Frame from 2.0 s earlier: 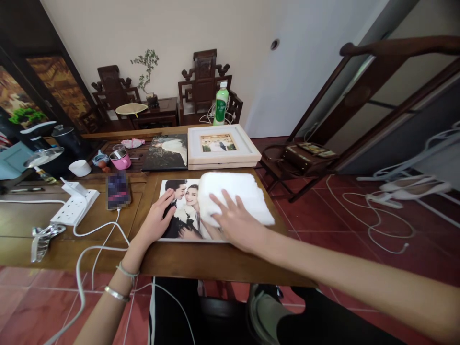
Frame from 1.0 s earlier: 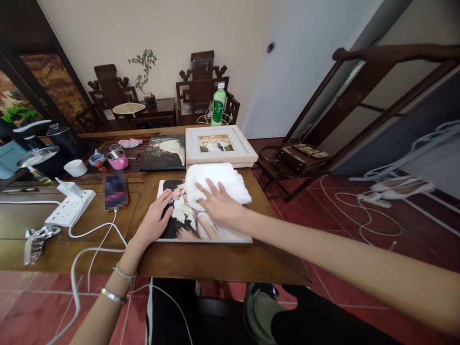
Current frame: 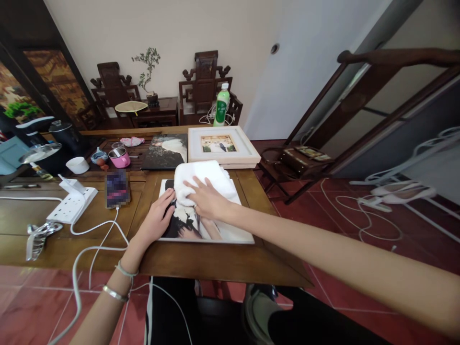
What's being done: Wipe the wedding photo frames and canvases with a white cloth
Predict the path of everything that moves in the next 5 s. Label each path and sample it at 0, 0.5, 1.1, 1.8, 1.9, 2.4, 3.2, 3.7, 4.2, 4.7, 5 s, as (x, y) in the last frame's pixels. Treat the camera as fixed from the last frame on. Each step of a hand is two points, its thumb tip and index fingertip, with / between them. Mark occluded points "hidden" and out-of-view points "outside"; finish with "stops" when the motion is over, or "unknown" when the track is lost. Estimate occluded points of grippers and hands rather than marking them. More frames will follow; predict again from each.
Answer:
white cloth: (205, 183) (216, 240) (204, 180) (216, 199) (217, 185) (199, 227) (185, 178) (239, 180) (244, 237) (228, 181) (243, 224)
left hand: (175, 206)/(178, 193) (175, 206)/(179, 193) (175, 205)/(179, 193) (175, 206)/(178, 193) (175, 206)/(179, 194) (167, 201)/(171, 187) (176, 207)/(180, 196) stops
right hand: (198, 205)/(187, 199) (214, 276)/(195, 273) (194, 198)/(187, 194) (211, 219)/(200, 219) (203, 204)/(198, 201) (203, 265)/(188, 262) (183, 195)/(175, 197) (244, 195)/(226, 193) (243, 275)/(224, 273) (233, 197)/(214, 195) (241, 261)/(220, 256)

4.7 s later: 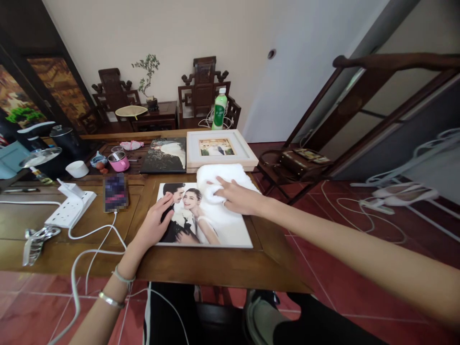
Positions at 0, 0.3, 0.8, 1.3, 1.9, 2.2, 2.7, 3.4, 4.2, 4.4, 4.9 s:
white cloth: (226, 185) (241, 228) (225, 186) (228, 229) (225, 183) (228, 221) (211, 188) (233, 203) (197, 196) (213, 179) (282, 144)
wedding photo plaque with gold stand: (201, 214) (201, 214) (201, 214) (201, 214) (201, 214) (201, 214) (201, 214) (200, 214) (184, 206) (194, 187) (223, 180)
left hand: (174, 210)/(178, 198) (175, 210)/(178, 198) (174, 211)/(179, 198) (175, 211)/(178, 198) (175, 211)/(178, 198) (174, 210)/(178, 198) (173, 209)/(178, 198) (165, 202)/(168, 192) (101, 179)/(132, 159) (146, 190)/(161, 176) (186, 209)/(189, 203)
right hand: (231, 201)/(212, 199) (239, 266)/(219, 261) (228, 204)/(210, 202) (230, 271)/(211, 262) (225, 199)/(210, 197) (222, 259)/(206, 246) (203, 208)/(193, 204) (239, 225)/(222, 221) (190, 243)/(175, 222) (212, 215)/(207, 207) (259, 138)/(254, 127)

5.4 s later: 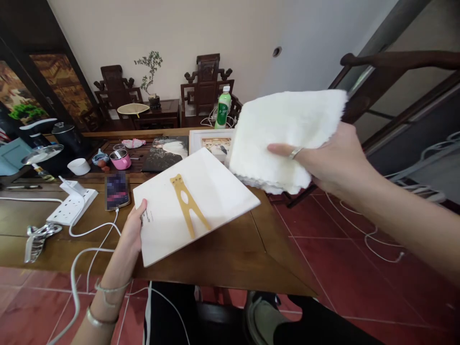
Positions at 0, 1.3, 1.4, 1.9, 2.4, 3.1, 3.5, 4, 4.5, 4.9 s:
white cloth: (284, 139) (230, 193) (229, 194) (230, 191) (234, 195) (226, 183) (239, 212) (230, 189) (246, 237) (222, 187)
wedding photo plaque with gold stand: (191, 201) (202, 211) stops
left hand: (148, 202)/(152, 198) (176, 204)/(163, 199) (177, 204)/(163, 200) (175, 209)/(174, 194) stops
right hand: (268, 144)/(278, 128) (228, 213)/(219, 213) (228, 213)/(219, 212) (235, 211)/(216, 209) (236, 219)/(214, 215) (231, 197)/(215, 202) (253, 236)/(229, 241) (239, 206)/(219, 207) (272, 260)/(253, 278) (219, 202)/(205, 200)

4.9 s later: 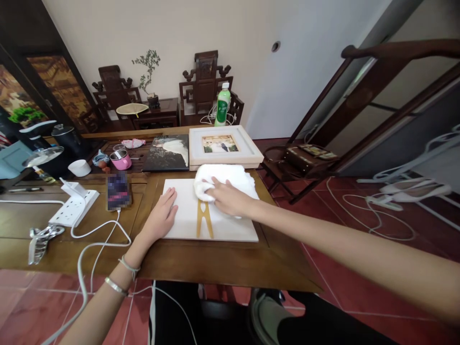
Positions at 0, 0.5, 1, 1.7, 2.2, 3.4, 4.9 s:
white cloth: (224, 185) (229, 228) (214, 192) (213, 184) (220, 222) (207, 192) (213, 182)
right hand: (220, 200)/(206, 198) (232, 259)/(204, 255) (205, 214)/(194, 212) (209, 205)/(197, 204) (219, 250)/(203, 255) (200, 211)/(188, 208) (207, 185)/(205, 192)

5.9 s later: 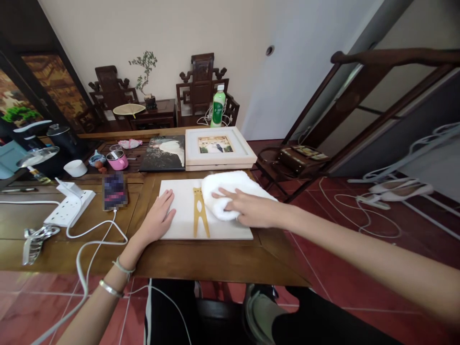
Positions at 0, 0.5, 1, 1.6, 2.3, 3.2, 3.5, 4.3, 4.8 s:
white cloth: (234, 194) (234, 197) (233, 195) (233, 193) (227, 183) (224, 186) (223, 187) (216, 207) (215, 218)

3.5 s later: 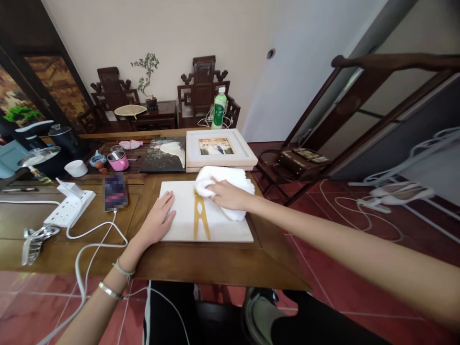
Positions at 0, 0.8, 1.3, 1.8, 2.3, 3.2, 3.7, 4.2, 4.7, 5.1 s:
white cloth: (224, 189) (217, 209) (215, 220) (210, 199) (216, 208) (206, 207) (204, 193) (192, 228) (203, 192) (179, 183)
left hand: (175, 211)/(177, 196) (173, 210)/(177, 196) (173, 210)/(177, 196) (172, 210)/(177, 197) (172, 210)/(176, 196) (172, 210)/(178, 196) (173, 210)/(177, 196) (162, 197)/(166, 188) (172, 205)/(177, 197) (174, 209)/(176, 197)
right hand: (217, 198)/(208, 198) (230, 229)/(200, 231) (212, 264)/(189, 243) (212, 218)/(198, 220) (201, 233)/(193, 231) (197, 239)/(185, 230) (200, 211)/(187, 210) (198, 265)/(188, 264) (199, 199)/(193, 205) (168, 188)/(171, 192)

